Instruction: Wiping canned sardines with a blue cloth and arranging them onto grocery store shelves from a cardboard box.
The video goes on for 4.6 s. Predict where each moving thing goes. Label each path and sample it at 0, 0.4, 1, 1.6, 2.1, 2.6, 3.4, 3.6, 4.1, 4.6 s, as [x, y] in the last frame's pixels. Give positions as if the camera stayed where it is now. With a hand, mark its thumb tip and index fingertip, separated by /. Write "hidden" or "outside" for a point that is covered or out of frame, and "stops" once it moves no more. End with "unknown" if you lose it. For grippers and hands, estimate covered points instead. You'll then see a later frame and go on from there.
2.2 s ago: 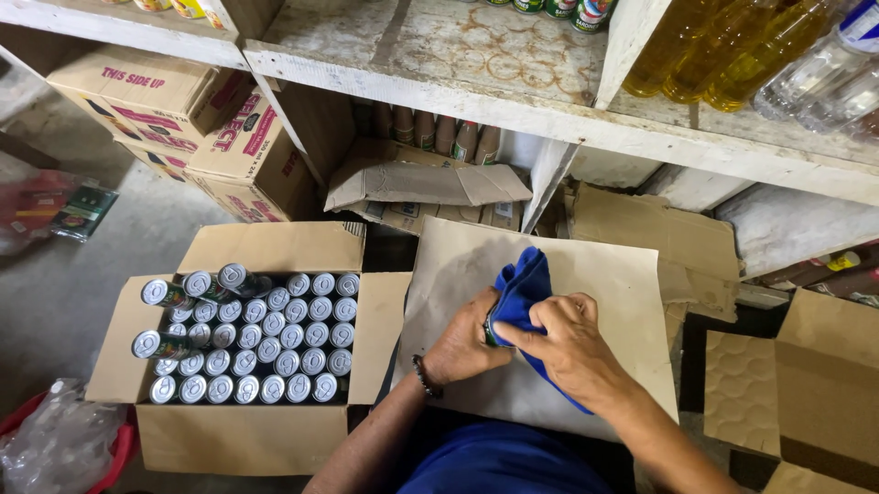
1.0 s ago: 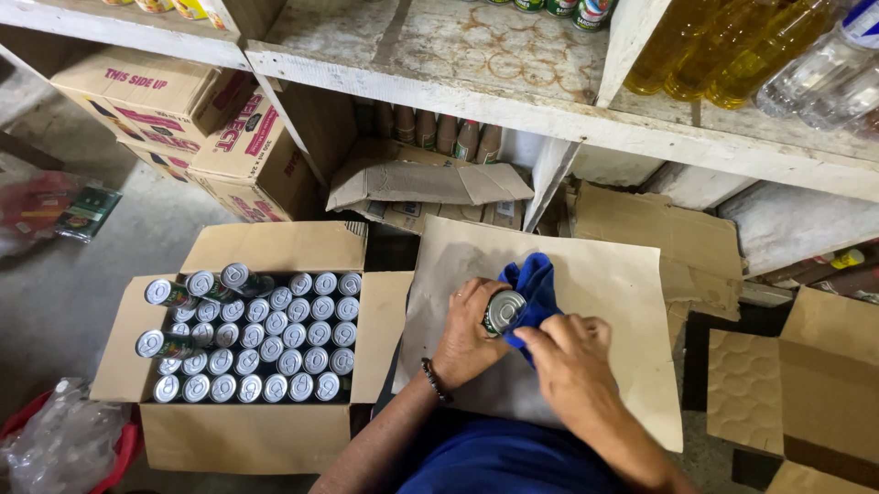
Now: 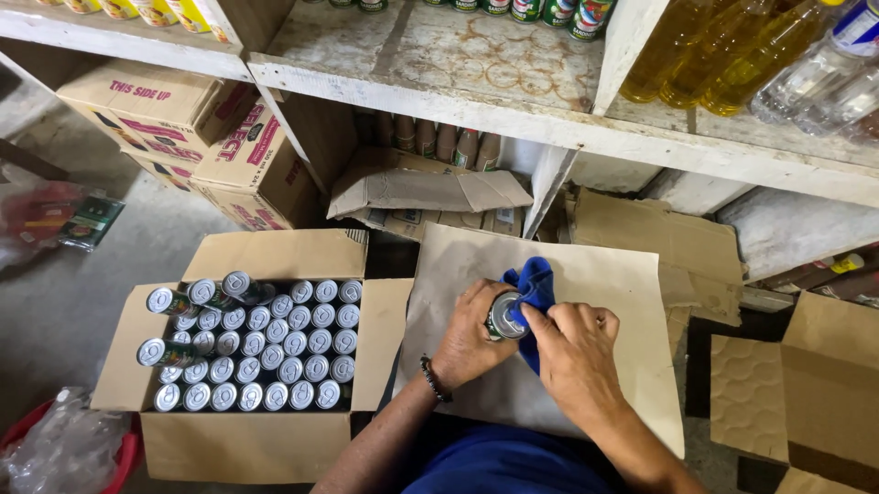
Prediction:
green Uni-Pak sardine can: [504, 318] [498, 322] [510, 318] [489, 310] [488, 311] [492, 314] [502, 321] stops
blue cloth: [536, 303] [530, 300] [534, 296] [561, 339] [557, 355] [557, 352] [552, 359] [546, 354] [544, 362] [546, 369]
left hand: [515, 339]/[517, 295] [519, 344]/[517, 305] [523, 339]/[525, 298] [503, 335]/[497, 287] [501, 335]/[494, 287] [503, 337]/[501, 290] [510, 347]/[514, 301] [510, 350]/[514, 303] [507, 349]/[511, 297] [512, 336]/[510, 296]
right hand: [536, 333]/[524, 304] [521, 346]/[494, 327] [510, 330]/[527, 290] [599, 316]/[586, 290] [573, 331]/[595, 329] [578, 323]/[575, 312] [544, 329]/[534, 308] [530, 340]/[509, 316] [530, 343]/[518, 307] [520, 367]/[509, 337]

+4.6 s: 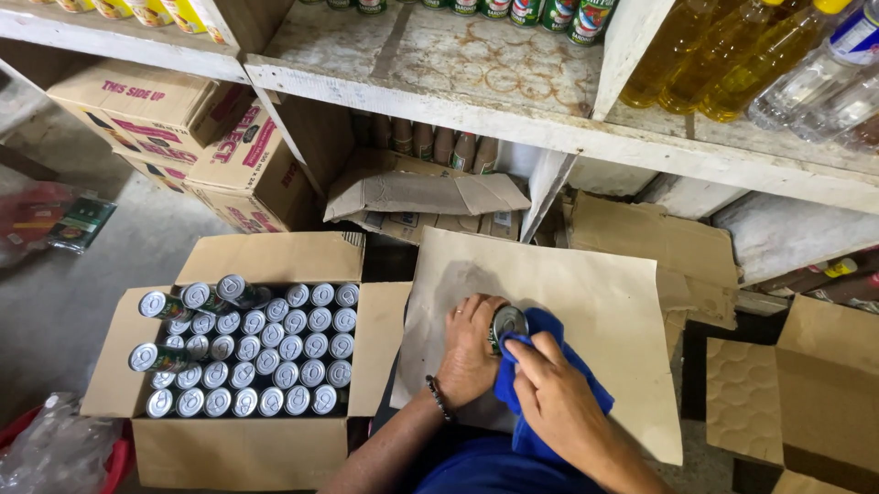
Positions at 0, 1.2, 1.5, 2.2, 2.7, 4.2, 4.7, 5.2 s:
green Uni-Pak sardine can: [504, 329] [498, 323] [500, 324] [499, 332] [506, 330] [500, 325] [490, 302] [489, 312]
blue cloth: [544, 376] [534, 365] [539, 372] [552, 363] [541, 389] [555, 360] [524, 327] [522, 349]
left hand: [510, 343]/[508, 302] [503, 340]/[501, 297] [498, 343]/[497, 296] [501, 356]/[511, 312] [497, 336]/[511, 296] [513, 332]/[506, 291] [463, 284]/[487, 262] [473, 293]/[486, 270]
right hand: [518, 373]/[507, 344] [524, 361]/[517, 323] [522, 370]/[506, 342] [547, 333]/[516, 336] [524, 349]/[507, 333] [565, 312]/[550, 289] [498, 358]/[480, 334] [508, 315]/[510, 279]

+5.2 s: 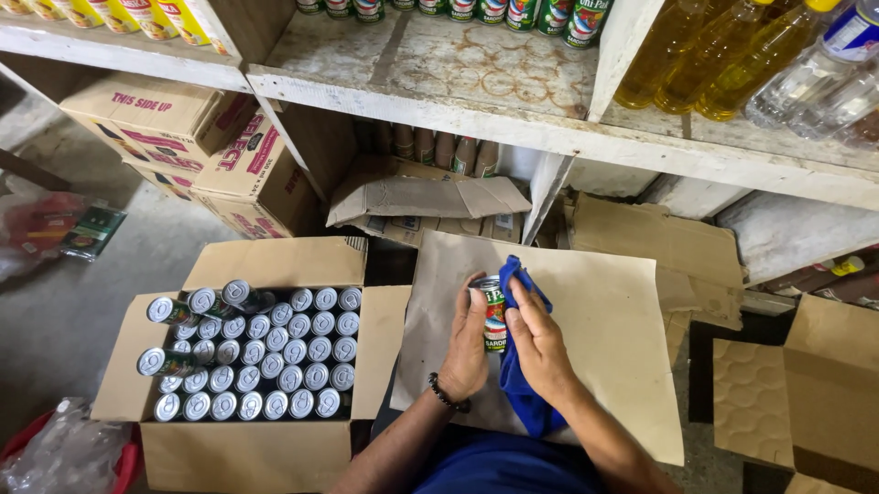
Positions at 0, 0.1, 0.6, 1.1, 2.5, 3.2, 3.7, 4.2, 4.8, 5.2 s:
green Uni-Pak sardine can: [490, 313] [492, 315] [481, 303] [494, 322] [502, 322] [489, 302] [503, 324] [505, 325] [487, 307] [501, 325]
left hand: [474, 294]/[487, 272] [473, 296]/[494, 290] [453, 284]/[478, 289] [466, 292]/[493, 314] [473, 293]/[501, 307] [466, 283]/[485, 288] [476, 287]/[507, 315] [486, 287]/[509, 307] [462, 280]/[487, 289] [475, 287]/[500, 315]
right hand: [509, 317]/[511, 281] [514, 316]/[518, 285] [482, 368]/[468, 339] [521, 311]/[519, 278] [529, 308]/[531, 278] [486, 363]/[472, 332] [532, 311]/[531, 281] [533, 303]/[528, 274] [497, 367]/[481, 348] [523, 324]/[518, 296]

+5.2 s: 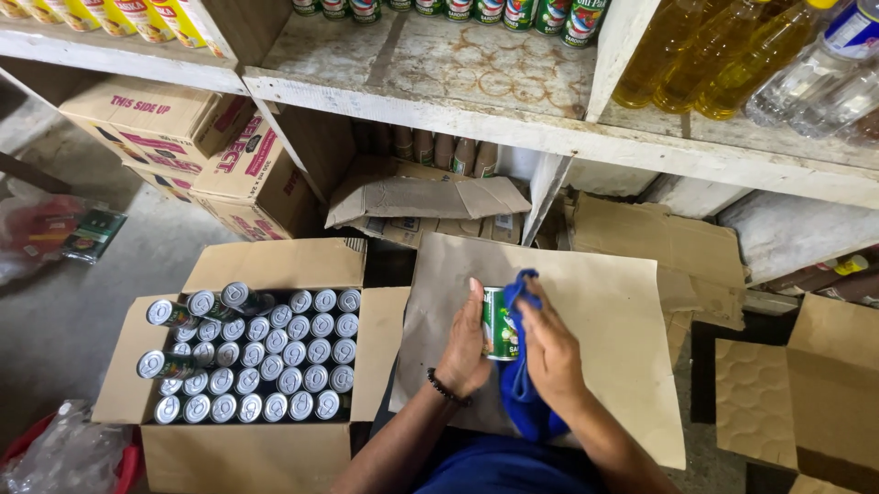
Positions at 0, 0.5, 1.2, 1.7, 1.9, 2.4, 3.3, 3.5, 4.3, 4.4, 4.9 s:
green Uni-Pak sardine can: [500, 324] [503, 325] [485, 312] [497, 318] [495, 315] [481, 298] [509, 309] [506, 294] [509, 277] stops
blue cloth: [526, 362] [532, 358] [513, 351] [521, 366] [524, 361] [514, 343] [535, 360] [529, 361] [523, 368] [517, 373] [550, 343]
left hand: [473, 285]/[499, 314] [476, 285]/[509, 306] [456, 293]/[490, 297] [471, 288]/[499, 305] [469, 283]/[497, 279] [460, 274]/[478, 279] [511, 295]/[494, 270] [492, 285]/[490, 259] [520, 275]/[507, 253] [508, 264]/[502, 248] [511, 256]/[519, 253]
right hand: [522, 322]/[517, 294] [534, 298]/[529, 274] [492, 338]/[483, 314] [524, 313]/[518, 290] [522, 307]/[516, 281] [491, 352]/[472, 331] [543, 298]/[528, 281] [549, 312]/[519, 299] [535, 326]/[545, 290] [525, 334]/[536, 297] [535, 328]/[529, 305]

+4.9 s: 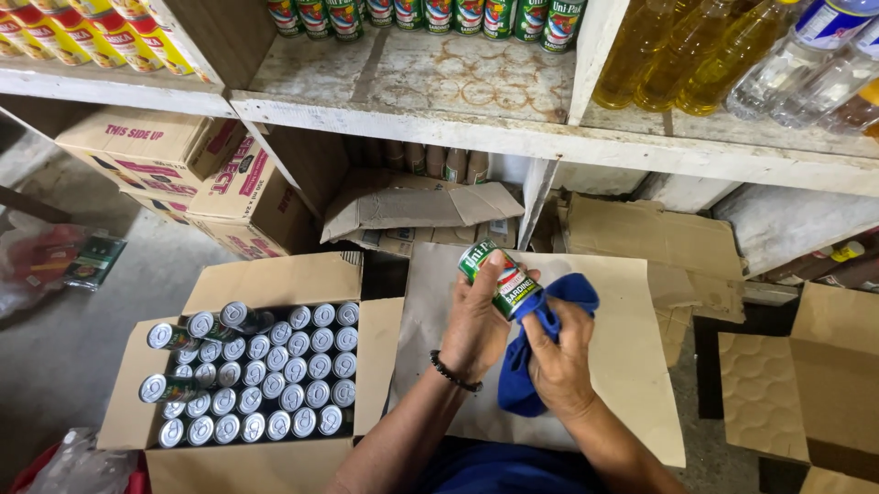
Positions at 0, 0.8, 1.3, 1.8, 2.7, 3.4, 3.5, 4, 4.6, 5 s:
green Uni-Pak sardine can: [499, 281] [497, 280] [494, 264] [481, 261] [477, 256] [484, 269] [481, 265] [481, 262] [481, 260] [509, 247]
blue cloth: [541, 344] [535, 389] [539, 367] [507, 368] [505, 368] [519, 364] [519, 367] [528, 362] [512, 406] [501, 365]
left hand: [495, 260]/[504, 257] [493, 269]/[499, 254] [472, 253]/[493, 240] [461, 244]/[481, 244] [464, 244]/[485, 243] [467, 250]/[490, 253] [463, 247]/[485, 247] [479, 260]/[482, 244] [491, 286]/[486, 230] [515, 272]/[485, 229]
right hand: [526, 330]/[518, 307] [544, 349]/[517, 319] [556, 322]/[552, 286] [516, 328]/[489, 300] [505, 325]/[486, 288] [518, 325]/[503, 288] [517, 336]/[495, 306] [518, 341]/[506, 305] [536, 391]/[530, 388] [494, 285]/[505, 244]

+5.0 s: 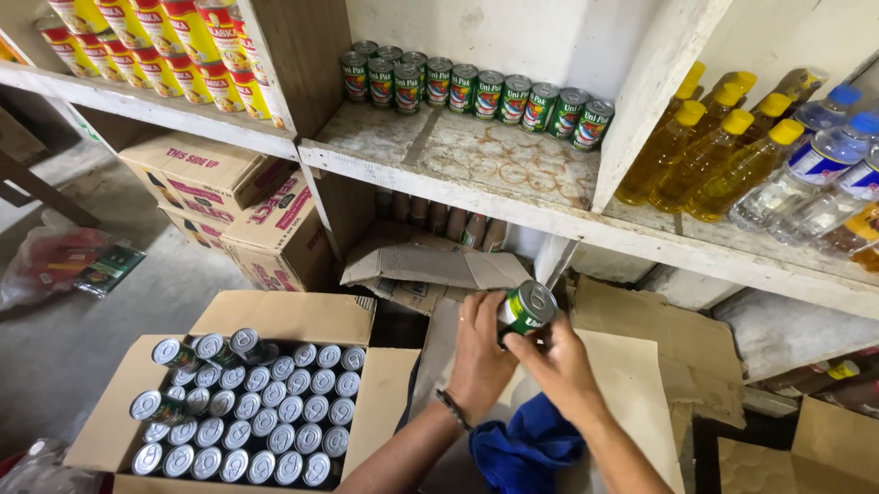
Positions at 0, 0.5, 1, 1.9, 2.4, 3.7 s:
green Uni-Pak sardine can: [525, 312] [520, 287] [473, 208] [438, 90] [432, 82] [428, 81]
left hand: [528, 336]/[505, 291] [504, 317]/[498, 280] [477, 235]/[450, 212] [430, 114]/[428, 112] [422, 116]/[429, 101] [422, 118]/[424, 97]
right hand: [507, 345]/[520, 309] [529, 308]/[533, 248] [457, 232]/[481, 197] [432, 110]/[449, 90] [425, 98]/[442, 86] [424, 102]/[442, 84]

